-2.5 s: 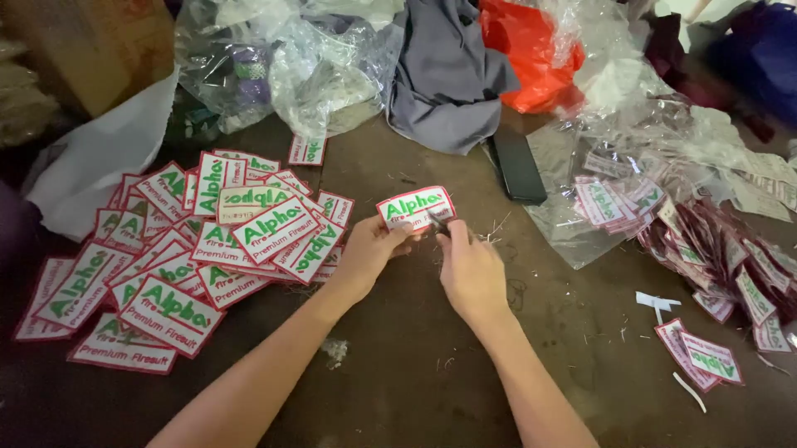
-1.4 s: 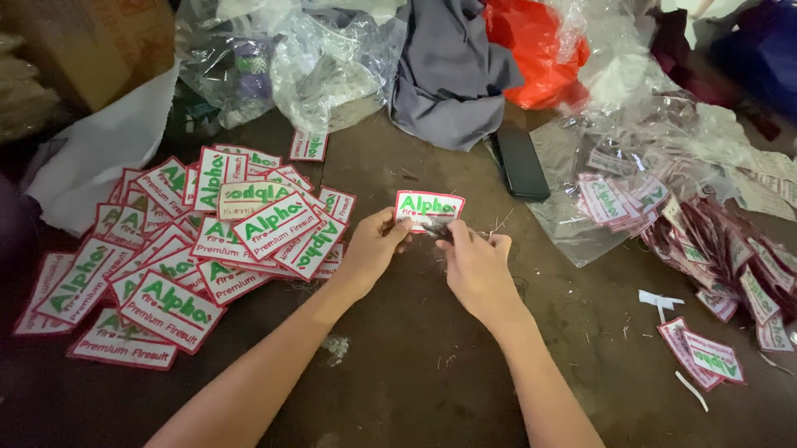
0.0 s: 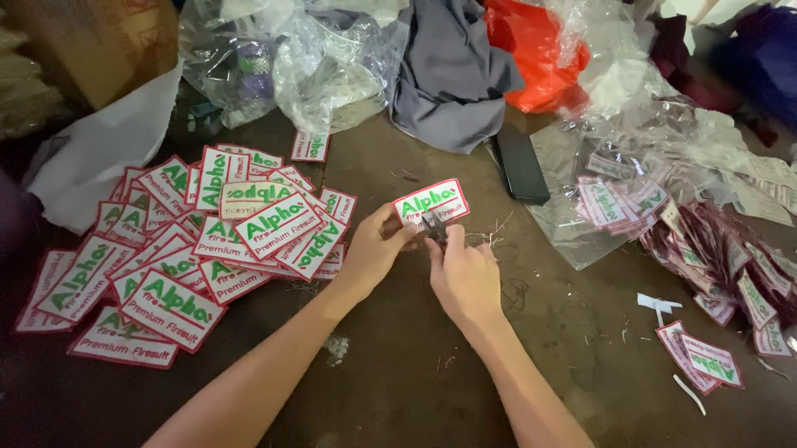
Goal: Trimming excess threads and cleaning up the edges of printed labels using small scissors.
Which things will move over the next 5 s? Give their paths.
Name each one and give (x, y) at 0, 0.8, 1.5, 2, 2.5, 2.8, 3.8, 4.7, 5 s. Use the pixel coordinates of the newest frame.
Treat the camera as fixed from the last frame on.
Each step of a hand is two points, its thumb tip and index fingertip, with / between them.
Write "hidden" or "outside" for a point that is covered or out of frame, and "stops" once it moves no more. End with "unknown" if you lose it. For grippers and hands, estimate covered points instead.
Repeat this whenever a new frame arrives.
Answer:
small thread snips: (435, 228) (437, 228) (433, 228) (436, 228) (431, 226) (432, 230) (436, 228) (433, 229) (479, 222)
left hand: (418, 226)/(416, 208) (425, 229)/(424, 211) (430, 228)/(424, 208) (425, 233)/(427, 217) (421, 225)/(424, 209) (430, 230)/(429, 223) (422, 229)/(420, 215) stops
right hand: (429, 243)/(450, 245) (430, 241)/(450, 246) (429, 245)/(448, 245) (429, 243)/(449, 246) (431, 241)/(442, 241) (430, 243)/(439, 245) (431, 242)/(448, 243) (435, 240)/(442, 242) (459, 222)/(476, 215)

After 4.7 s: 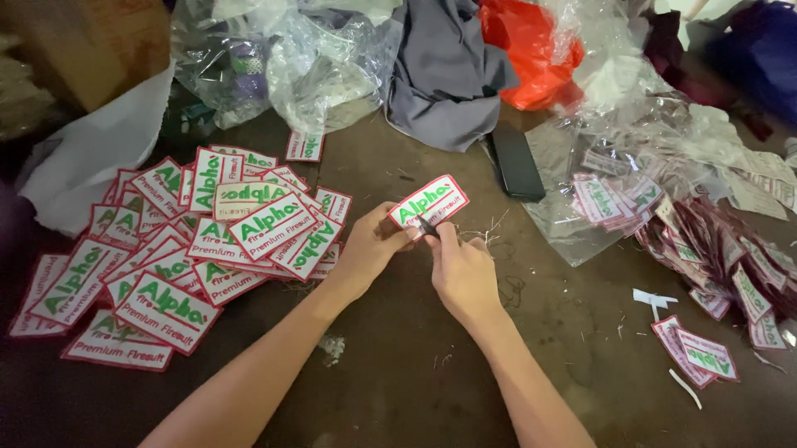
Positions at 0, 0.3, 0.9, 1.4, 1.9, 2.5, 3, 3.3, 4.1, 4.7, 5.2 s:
small thread snips: (428, 228) (475, 220) (440, 230) (443, 226) (443, 227) (440, 228) (441, 224) (432, 229) (463, 232) (431, 226) (432, 225)
red-bordered Alpha label: (428, 204) (430, 216) (404, 199) (398, 194) (399, 206) (399, 206) (394, 203) (398, 205) (401, 210) (386, 200) (387, 199)
left hand: (420, 229)/(418, 213) (418, 226)/(418, 209) (413, 217)/(415, 215) (406, 215)/(404, 211) (406, 229)/(406, 241) (406, 229)/(400, 251) (404, 227)/(400, 248) (407, 229)/(402, 251) (414, 226)/(409, 221) (408, 215)/(393, 209) (407, 211)/(391, 206)
right hand: (430, 239)/(438, 240) (454, 220)/(471, 213) (426, 244)/(444, 224) (440, 239)/(453, 227) (437, 238)/(451, 228) (442, 243)/(448, 239) (441, 240)/(450, 238) (433, 243)/(443, 243) (442, 232)/(435, 237) (429, 237)/(427, 244) (436, 236)/(426, 245)

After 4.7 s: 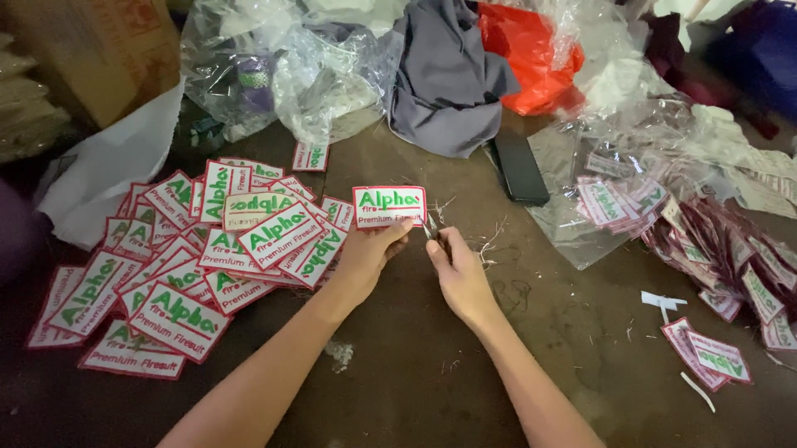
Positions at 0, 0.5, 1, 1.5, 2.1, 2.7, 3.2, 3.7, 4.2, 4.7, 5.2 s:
small thread snips: (435, 231) (435, 230) (434, 231) (438, 225) (433, 239) (445, 233) (460, 245) (474, 234) (406, 259) (640, 229) (636, 231)
red-bordered Alpha label: (390, 207) (390, 206) (388, 206) (394, 209) (411, 218) (411, 217) (414, 226) (429, 218) (263, 275) stops
left hand: (411, 221)/(397, 216) (411, 218)/(395, 213) (410, 219)/(394, 213) (419, 223)/(407, 222) (422, 239)/(415, 227) (422, 238)/(412, 225) (376, 205)/(406, 231) (360, 201)/(405, 219) (412, 246)/(418, 233) (415, 245)/(423, 238) (419, 244)/(426, 242)
right hand: (433, 243)/(431, 250) (439, 242)/(430, 250) (434, 243)/(427, 249) (441, 242)/(437, 244) (434, 251)/(447, 242) (441, 241)/(455, 233) (437, 243)/(447, 260) (450, 228)/(458, 251) (388, 264)/(386, 232) (631, 231)/(625, 235) (611, 224)/(614, 238)

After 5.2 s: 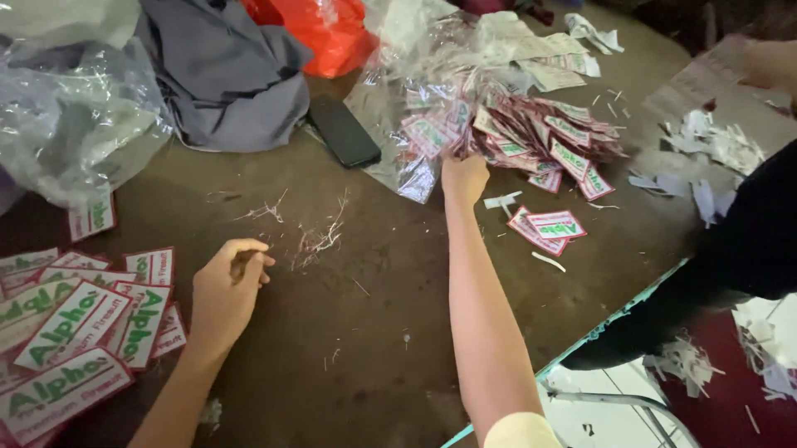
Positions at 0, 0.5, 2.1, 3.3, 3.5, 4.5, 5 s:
small thread snips: (464, 149) (461, 142) hidden (281, 245) (293, 239) (282, 227) (284, 231)
red-bordered Alpha label: hidden hidden hidden (231, 232) (238, 238) (259, 222) (270, 224)
small stack of Alpha labels: (430, 134) (428, 130) (439, 222) stops
left hand: (255, 259)/(264, 253) (253, 261)/(264, 254) (246, 245)/(259, 236) (212, 225)/(225, 231) (221, 231)/(226, 231) (220, 232)/(228, 224) (231, 234)/(239, 226)

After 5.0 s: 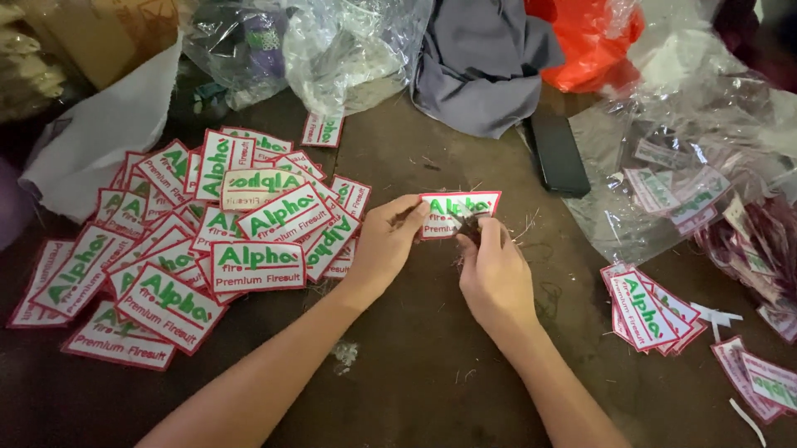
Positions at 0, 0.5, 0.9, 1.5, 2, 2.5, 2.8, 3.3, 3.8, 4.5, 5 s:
small thread snips: (467, 227) (462, 227) (471, 221) (486, 218) (470, 222) (468, 226) (469, 225) (462, 229) (459, 229) (467, 228) (468, 228)
red-bordered Alpha label: (458, 214) (456, 206) (458, 201) (457, 201) (459, 209) (452, 206) (454, 208) (467, 220) (463, 222) (474, 216) (466, 210)
left hand: (423, 205)/(429, 201) (423, 203)/(429, 196) (428, 205)/(436, 198) (425, 201)/(429, 195) (429, 207)/(434, 198) (421, 202)/(430, 198) (424, 203)/(431, 202) (434, 214)/(443, 217) (431, 215)/(443, 219) (454, 227)/(459, 199) (444, 221)/(444, 196)
right hand: (464, 237)/(480, 226) (455, 242)/(467, 236) (466, 238)/(473, 235) (483, 233)/(500, 223) (473, 236)/(479, 230) (467, 238)/(477, 233) (470, 239)/(476, 236) (463, 240)/(475, 231) (462, 238)/(471, 232) (462, 240)/(476, 231) (464, 240)/(480, 230)

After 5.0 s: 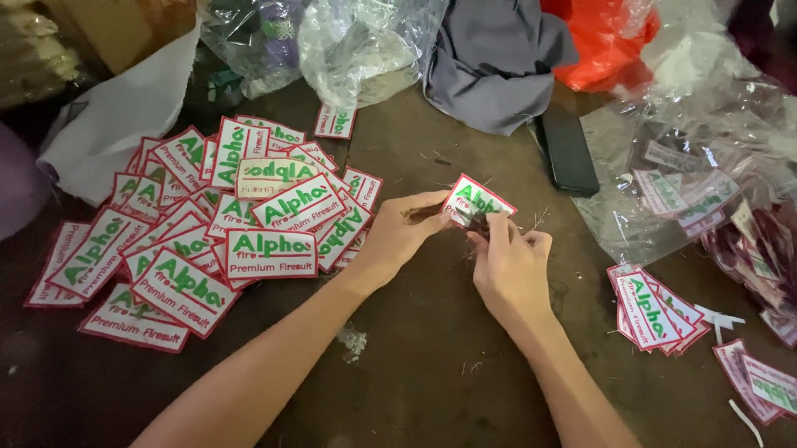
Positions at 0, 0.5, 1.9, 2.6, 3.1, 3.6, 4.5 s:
small thread snips: (477, 224) (478, 221) (467, 226) (463, 225) (474, 220) (471, 222) (539, 135)
red-bordered Alpha label: (477, 205) (478, 211) (477, 208) (476, 213) (470, 240) (463, 245) (475, 243)
left hand: (455, 216)/(454, 191) (454, 221)/(457, 201) (453, 221)/(456, 207) (453, 222)/(457, 206) (447, 229)/(457, 209) (446, 222)/(457, 206) (447, 223)/(463, 218)
right hand: (472, 236)/(488, 226) (473, 236)/(488, 224) (468, 240)/(477, 233) (466, 240)/(476, 238) (474, 235)/(486, 232) (477, 236)/(483, 236) (536, 144)/(572, 157)

